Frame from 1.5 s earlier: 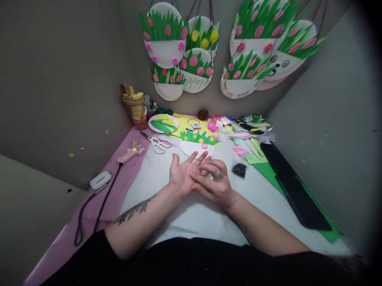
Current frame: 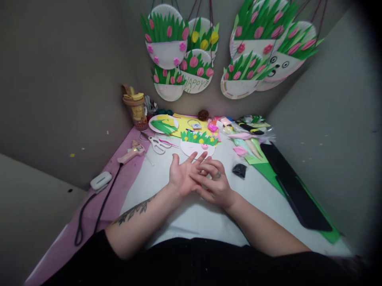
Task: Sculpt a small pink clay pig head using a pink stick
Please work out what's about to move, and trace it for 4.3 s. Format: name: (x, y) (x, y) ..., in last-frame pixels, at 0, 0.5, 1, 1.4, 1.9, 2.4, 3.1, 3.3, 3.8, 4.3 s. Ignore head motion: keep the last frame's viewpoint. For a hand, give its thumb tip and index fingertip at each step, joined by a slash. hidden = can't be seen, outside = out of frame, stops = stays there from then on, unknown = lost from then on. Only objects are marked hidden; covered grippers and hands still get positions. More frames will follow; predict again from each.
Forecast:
small pink clay ball: hidden (189, 174) (180, 168) (179, 164) (193, 164) (193, 165) (189, 163) stops
pink sculpting stick: hidden (201, 183) (201, 183) (200, 177) (241, 163) (224, 172) (219, 166) (218, 168) (214, 170) (210, 168)
left hand: (176, 153)/(196, 151) (175, 152)/(197, 149) (161, 147)/(186, 136) (160, 145)/(182, 134) (173, 140)/(198, 129) (171, 140)/(199, 127) (166, 140)/(191, 127) (166, 140)/(190, 127) (166, 140)/(191, 128) (163, 139)/(188, 127)
right hand: (193, 187)/(189, 176) (202, 178)/(197, 170) (202, 172)/(206, 177) (199, 178)/(202, 183) (217, 164)/(219, 166) (207, 175)/(214, 177) (215, 167)/(216, 168) (212, 170)/(214, 170) (213, 173)/(210, 170) (208, 172)/(203, 168)

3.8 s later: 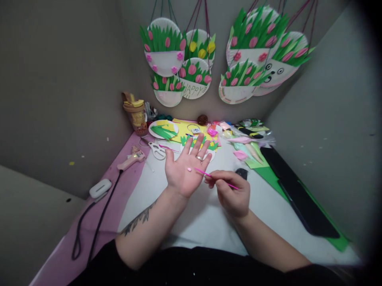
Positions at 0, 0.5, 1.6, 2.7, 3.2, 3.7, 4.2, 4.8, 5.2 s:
pink sculpting stick: (217, 180) (213, 176) (207, 176) stops
right hand: (215, 179)/(212, 177) (210, 178)/(205, 175) (207, 177)/(202, 172) stops

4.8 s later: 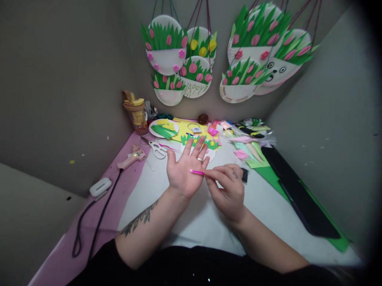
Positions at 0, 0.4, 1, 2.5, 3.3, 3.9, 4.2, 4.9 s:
small pink clay ball: (191, 171) (192, 171) (192, 172) (191, 172) (192, 171) (193, 173) (195, 176) (197, 177)
left hand: (169, 146)/(192, 136) (169, 146)/(193, 136) (169, 147)/(194, 137) (169, 147)/(192, 137) (169, 147)/(194, 137) (171, 145)/(198, 137) (171, 146)/(205, 137) (174, 147)/(209, 139)
right hand: (208, 175)/(203, 173) (207, 175)/(203, 173) (207, 175)/(203, 173) (207, 175)/(203, 174) (208, 174)/(203, 173) (213, 174)/(209, 174) (215, 177)/(210, 178) (216, 176)/(210, 178)

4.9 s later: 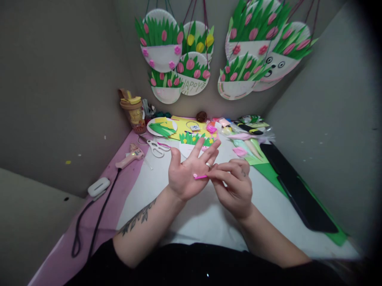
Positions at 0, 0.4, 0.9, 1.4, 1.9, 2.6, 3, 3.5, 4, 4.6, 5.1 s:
left hand: (171, 145)/(207, 136) (169, 144)/(198, 134) (166, 145)/(193, 133) (166, 145)/(194, 133) (168, 146)/(196, 134) (167, 146)/(193, 134) (168, 146)/(195, 134) (168, 145)/(195, 134) (168, 146)/(196, 135) (167, 145)/(196, 133) (165, 146)/(193, 132)

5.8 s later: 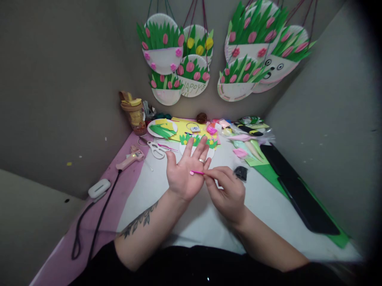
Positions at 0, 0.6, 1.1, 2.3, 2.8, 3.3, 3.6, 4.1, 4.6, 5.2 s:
left hand: (166, 147)/(194, 135) (167, 147)/(195, 135) (161, 148)/(186, 132) (160, 147)/(186, 131) (162, 147)/(189, 133) (165, 146)/(191, 133) stops

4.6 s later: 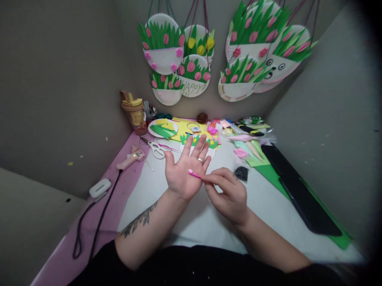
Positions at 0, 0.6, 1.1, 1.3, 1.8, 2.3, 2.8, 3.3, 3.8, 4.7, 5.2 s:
small pink clay ball: (190, 171) (190, 170) (190, 170) (191, 171) (191, 170) (190, 170) (196, 173) (198, 176) (199, 176) (214, 163) (213, 163)
pink sculpting stick: (204, 180) (203, 179) (204, 179) (204, 179) (203, 179) (205, 178) (215, 175) (211, 178) (211, 178) (222, 157) (226, 165)
left hand: (166, 146)/(193, 133) (166, 147)/(193, 134) (165, 147)/(194, 133) (165, 148)/(193, 133) (164, 148)/(194, 133) (165, 147)/(194, 135) (172, 148)/(201, 138) (172, 153)/(200, 139) (173, 155)/(199, 139) (212, 161)/(209, 155) (212, 160)/(208, 156)
right hand: (209, 180)/(201, 178) (209, 181)/(201, 179) (209, 180)/(202, 179) (208, 181)/(202, 178) (208, 182)/(201, 179) (211, 180)/(203, 177) (210, 175)/(205, 172) (203, 177)/(199, 177) (202, 177)/(198, 176) (214, 162)/(213, 166) (221, 164)/(217, 162)

